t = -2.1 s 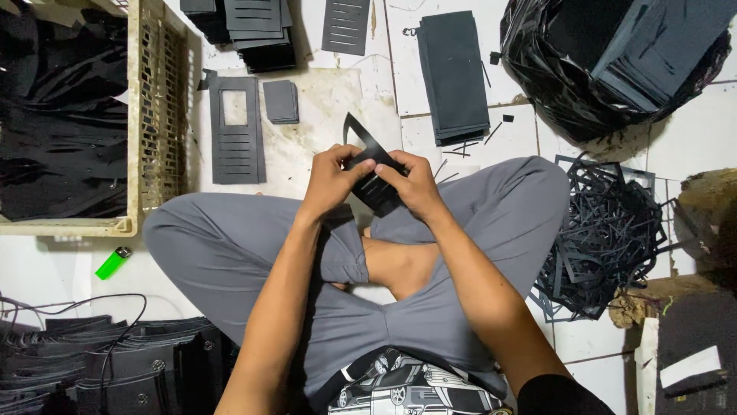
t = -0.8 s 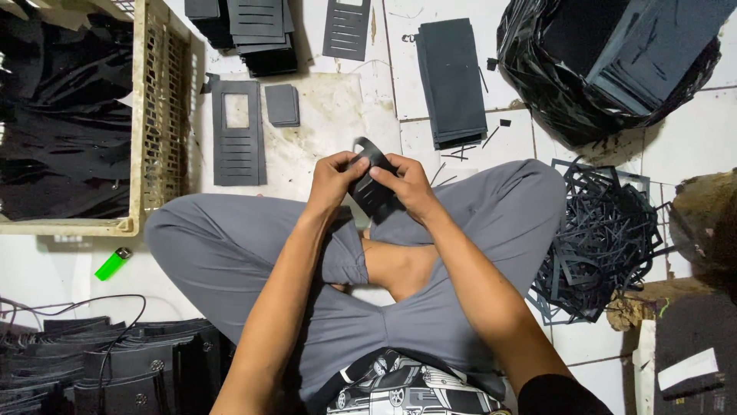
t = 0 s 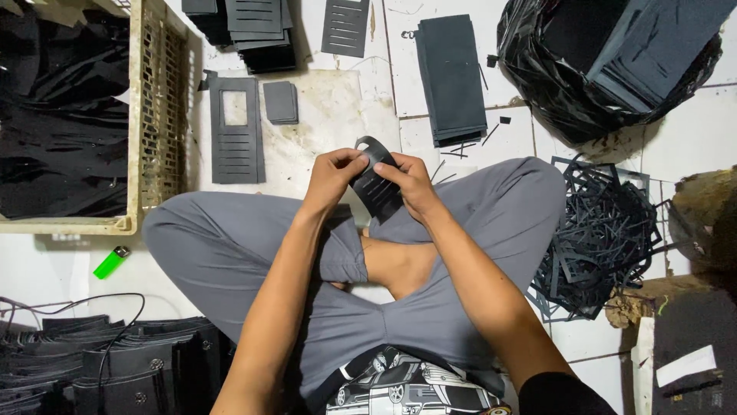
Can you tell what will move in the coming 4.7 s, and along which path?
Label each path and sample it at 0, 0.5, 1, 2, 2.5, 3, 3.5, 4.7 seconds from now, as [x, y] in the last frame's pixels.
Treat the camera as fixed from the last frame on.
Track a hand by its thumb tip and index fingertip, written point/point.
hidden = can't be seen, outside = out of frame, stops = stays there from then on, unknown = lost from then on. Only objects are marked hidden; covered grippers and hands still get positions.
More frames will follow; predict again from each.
black slotted wallet panel with window: [375, 180] [376, 187] [376, 191] [379, 150] [376, 154] [372, 160] [366, 157] [379, 159]
left hand: [369, 159]/[368, 159] [365, 163]/[369, 167] [368, 163]/[371, 172] [366, 150]/[366, 135] [371, 163]/[366, 159] [368, 157]/[368, 162] [368, 160]/[367, 167] [391, 171]/[382, 155]
right hand: [374, 167]/[374, 169] [366, 177]/[369, 183] [367, 182]/[369, 184] [386, 160]/[381, 152] [379, 159]/[380, 155] [376, 167]/[375, 168] [372, 169]/[371, 172] [390, 157]/[382, 157]

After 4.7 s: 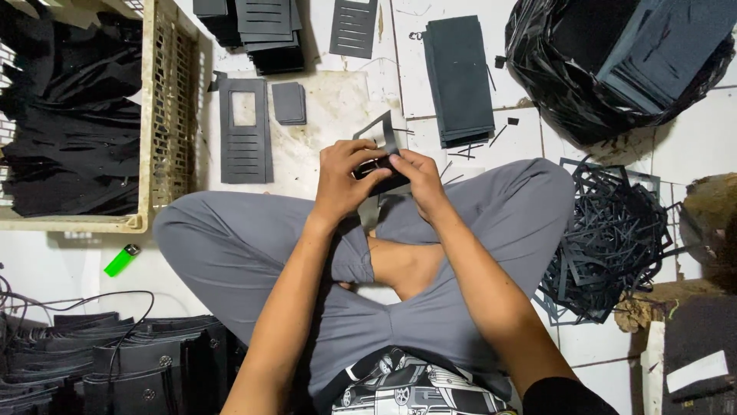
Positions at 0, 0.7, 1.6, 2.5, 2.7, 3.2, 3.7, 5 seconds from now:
black slotted wallet panel with window: [382, 159] [374, 141] [377, 151] [356, 152] [322, 153] [251, 138] stops
black slotted wallet panel with window: [461, 78] [461, 78] [461, 78] [461, 78] [461, 78] [461, 78] [461, 78] [477, 88]
left hand: [394, 171]/[386, 155] [344, 142]/[352, 147] [374, 151]/[363, 146] [334, 155]/[332, 127] [296, 157]/[294, 130] [209, 143]/[199, 133] [272, 133]/[277, 123] [436, 145]/[451, 101]
right hand: [394, 157]/[386, 156] [393, 161]/[390, 157] [397, 155]/[390, 155] [379, 168]/[378, 160] [342, 169]/[341, 162] [282, 145]/[290, 145] [450, 145]/[447, 145] [498, 125]/[496, 92]

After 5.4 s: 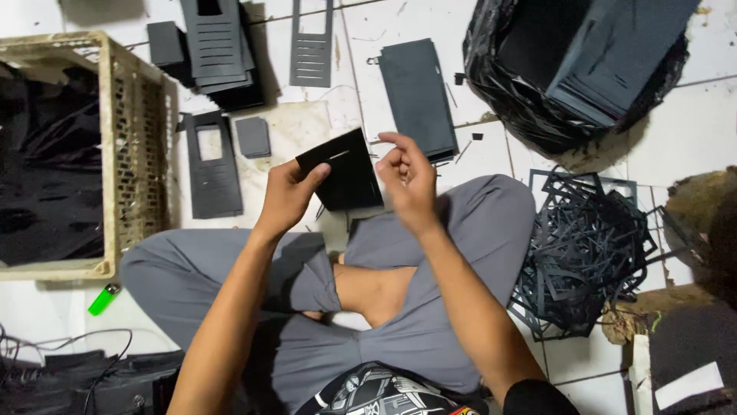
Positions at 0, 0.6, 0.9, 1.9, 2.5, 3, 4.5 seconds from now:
black slotted wallet panel with window: [343, 171] [327, 207] [334, 203] [334, 208] [330, 225] [339, 227] [349, 208]
small black rectangular cutout: hidden [332, 175] [340, 141] [255, 136] stops
thin black border trim strip: hidden hidden hidden hidden hidden [327, 173] [302, 163]
left hand: [327, 169]/[329, 171] [302, 170]/[316, 183] [309, 175]/[318, 188] [310, 163]/[323, 166] [334, 188]/[332, 184] [343, 197]/[342, 192] [297, 169]/[294, 191]
right hand: [375, 168]/[375, 139] [339, 168]/[343, 161] [347, 132]/[353, 128] [355, 168]/[355, 163] [339, 183]/[339, 183] [352, 165]/[349, 168] [356, 156]/[356, 166]

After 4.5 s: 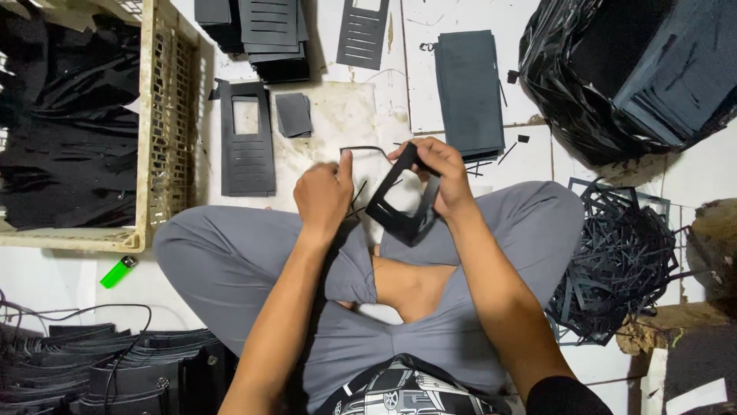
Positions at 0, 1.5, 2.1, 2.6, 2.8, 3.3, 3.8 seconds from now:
black slotted wallet panel with window: [403, 202] [351, 133] [370, 142] [381, 147] [381, 151] [370, 151] [367, 156]
thin black border trim strip: [362, 150] [372, 224] [407, 178] [415, 172] [425, 138] stops
left hand: [351, 154]/[339, 176] [340, 144]/[340, 144] [343, 144]/[352, 149] [356, 153]/[368, 157] [363, 159]/[375, 152] [364, 152]/[374, 153] [377, 163]/[374, 166]
right hand: [420, 148]/[417, 159] [368, 189]/[374, 198] [427, 152]/[416, 174] [420, 155]/[438, 143] [377, 168]/[390, 150] [381, 168]/[381, 165] [378, 172]/[379, 167]

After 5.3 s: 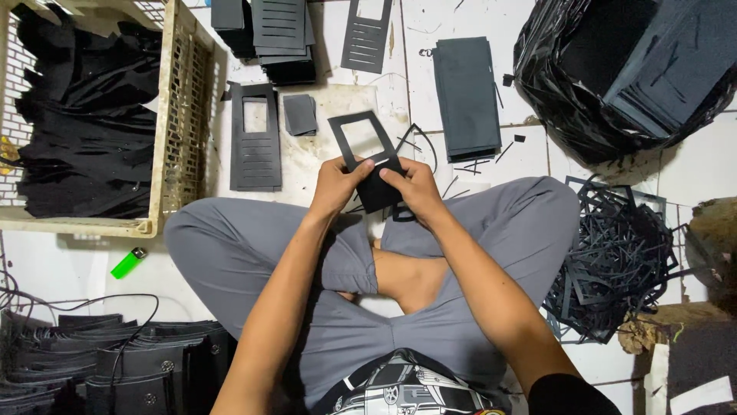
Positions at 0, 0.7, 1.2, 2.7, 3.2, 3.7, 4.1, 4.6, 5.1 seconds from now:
black slotted wallet panel with window: [370, 161] [364, 164] [362, 155] [370, 151] [367, 152] [374, 158] [370, 164] [363, 157] [358, 150]
right hand: [378, 172]/[379, 174] [371, 176]/[372, 177] [372, 173]/[372, 176] [376, 167]/[376, 167] [418, 154]/[415, 150] [382, 170]/[380, 167] [373, 177]/[373, 177] [381, 173]/[379, 174] [377, 172]/[377, 172]

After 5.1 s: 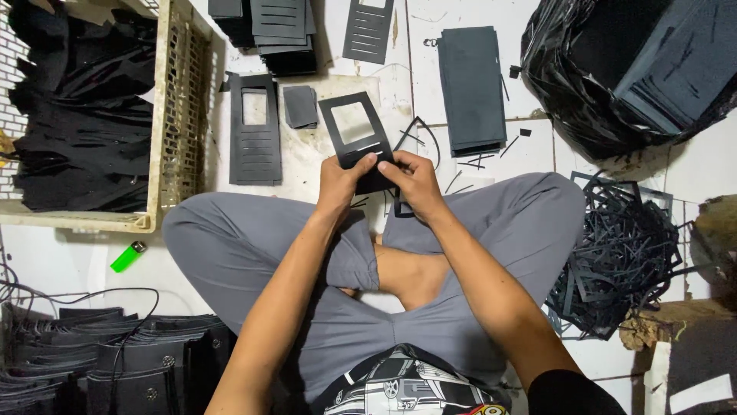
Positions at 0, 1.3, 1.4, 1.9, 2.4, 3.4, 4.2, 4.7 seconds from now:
black slotted wallet panel with window: [360, 145] [367, 147] [370, 150] [378, 155] [375, 160] [377, 157] [380, 143] [380, 148]
left hand: [376, 154]/[368, 161] [377, 150]/[373, 159] [369, 147]/[368, 159] [369, 149]/[372, 167] [378, 164]/[379, 169] [388, 168]/[377, 168] [370, 146]/[376, 142] [390, 159]/[383, 158]
right hand: [380, 167]/[380, 168] [380, 167]/[376, 164] [384, 159]/[379, 156] [385, 156]/[386, 152] [390, 160]/[390, 162] [394, 157]/[393, 155] [391, 157]/[387, 155] [389, 161]/[389, 162]

